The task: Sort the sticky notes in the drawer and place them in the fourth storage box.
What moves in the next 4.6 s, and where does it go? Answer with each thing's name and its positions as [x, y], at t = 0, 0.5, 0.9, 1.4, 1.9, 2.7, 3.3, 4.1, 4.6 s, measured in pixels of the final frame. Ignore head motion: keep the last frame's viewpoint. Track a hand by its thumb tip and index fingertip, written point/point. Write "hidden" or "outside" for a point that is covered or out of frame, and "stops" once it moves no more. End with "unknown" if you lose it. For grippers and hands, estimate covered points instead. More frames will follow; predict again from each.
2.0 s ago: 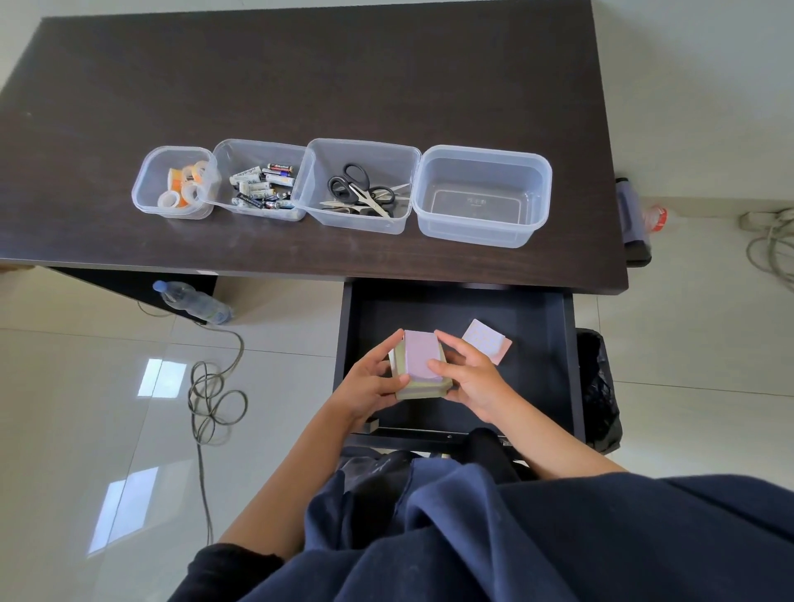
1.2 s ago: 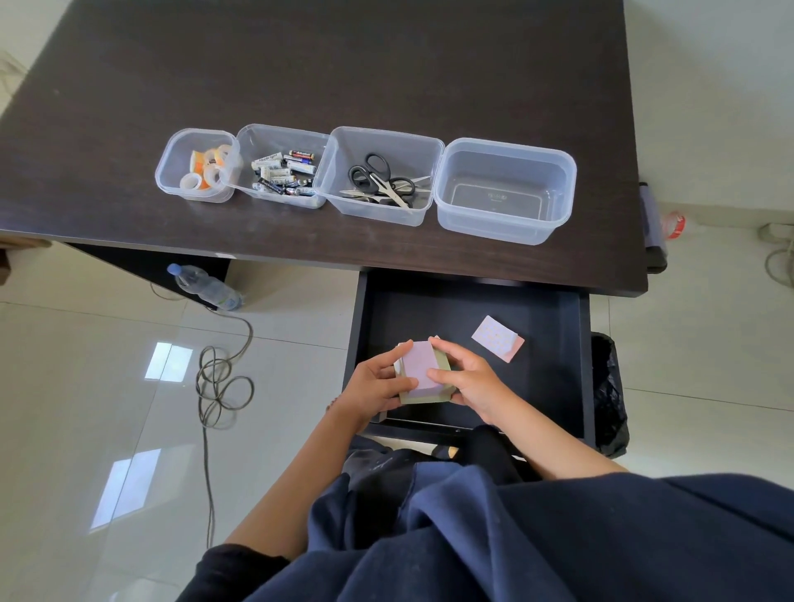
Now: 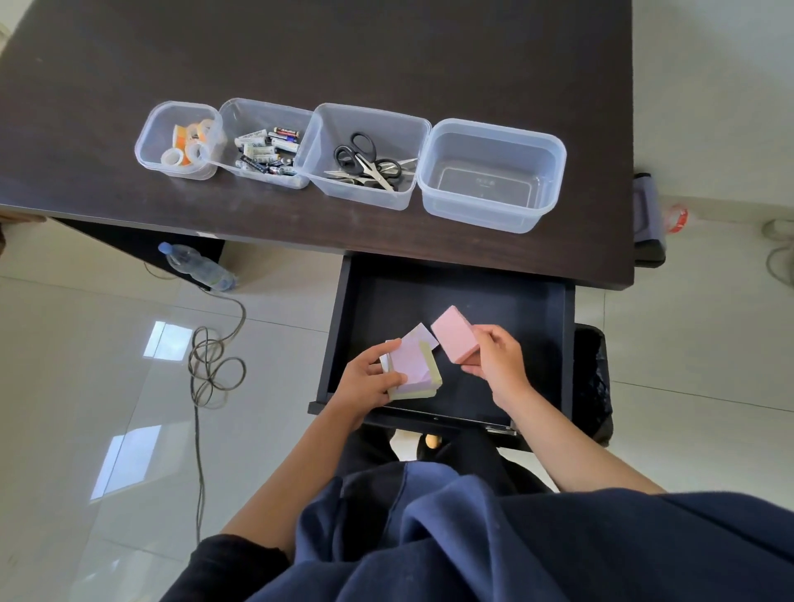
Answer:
stack of green and lilac sticky notes: [412, 371] [415, 367] [421, 363] [425, 350] [390, 361] [371, 365] [372, 326] [366, 321] [369, 328]
pink sticky note pad: [454, 334] [430, 340] [429, 340] [430, 328] [393, 341] [368, 350] [366, 313] [347, 303] hidden
lilac sticky note pad: [422, 338] hidden hidden hidden [417, 339] [421, 340] [409, 306] [394, 312] [390, 316]
left hand: [406, 379]/[403, 345] [416, 369]/[408, 333] [420, 363]/[409, 320] [424, 344]/[417, 301] [388, 354]/[385, 323] [368, 363]/[374, 331] [373, 321]/[389, 288] [363, 313]/[377, 274] [363, 321]/[375, 282]
right hand: [473, 332]/[468, 333] [451, 349]/[447, 339] [440, 347]/[442, 342] [438, 339]/[441, 333] [425, 335]/[420, 335] [426, 332]/[429, 319] [390, 306]/[402, 285] [389, 302]/[400, 301] [388, 306]/[404, 306]

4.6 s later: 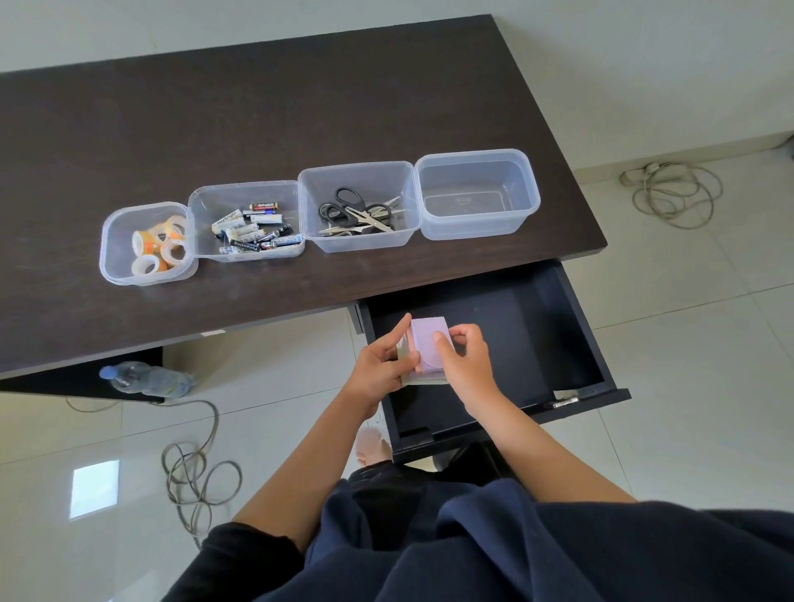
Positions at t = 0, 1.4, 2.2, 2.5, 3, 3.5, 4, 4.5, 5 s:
stack of green and lilac sticky notes: [426, 360] [420, 351] [420, 344] [439, 314] [464, 190] [443, 207] stops
lilac sticky note pad: [431, 343] [423, 337] [418, 329] [441, 300] [461, 168] [436, 192] stops
left hand: [421, 355]/[412, 316] [418, 348]/[400, 309] [405, 337]/[410, 304] [434, 310]/[420, 272] [427, 208]/[421, 190] [425, 214]/[422, 202] stops
right hand: [436, 333]/[445, 329] [426, 329]/[426, 315] [416, 320]/[425, 299] [439, 288]/[445, 271] [462, 152]/[465, 139] [433, 180]/[438, 176] [439, 188]/[458, 175] [439, 194]/[457, 195] [452, 175]/[457, 186]

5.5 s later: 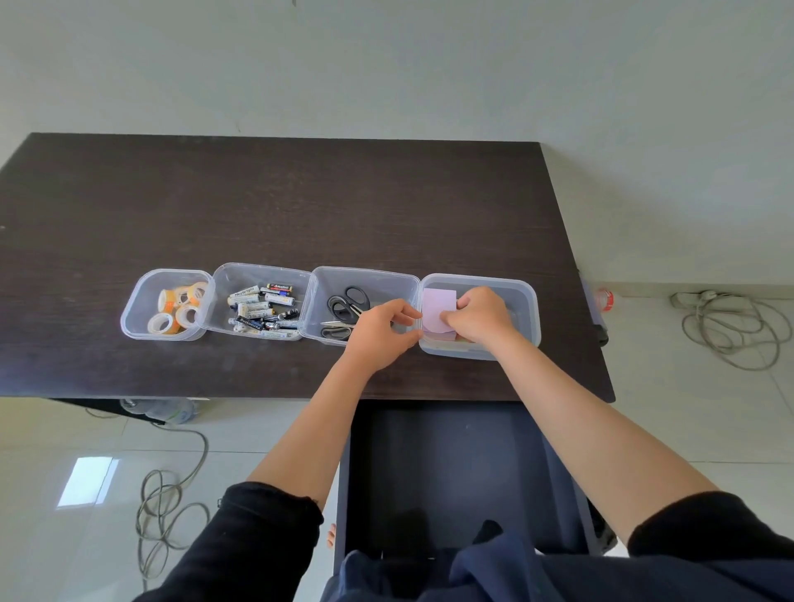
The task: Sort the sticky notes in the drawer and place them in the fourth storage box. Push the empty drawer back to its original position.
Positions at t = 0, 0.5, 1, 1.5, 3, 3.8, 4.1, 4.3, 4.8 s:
black desk drawer: [465, 488] [465, 488] [465, 488] [465, 488] [467, 467] [452, 408] [446, 407] [446, 407] [437, 407]
left hand: [422, 332]/[420, 319] [422, 331]/[419, 318] [420, 355]/[420, 326] [377, 501]/[372, 462] [346, 546]/[344, 527] [354, 413]/[337, 375] [357, 406]/[337, 376] stops
right hand: [442, 315]/[452, 319] [434, 315]/[450, 294] [472, 331]/[474, 316] [435, 506]/[441, 487] [439, 552]/[516, 549] [426, 414]/[501, 413] [429, 407]/[493, 397] [427, 401]/[485, 389] [426, 403]/[459, 400]

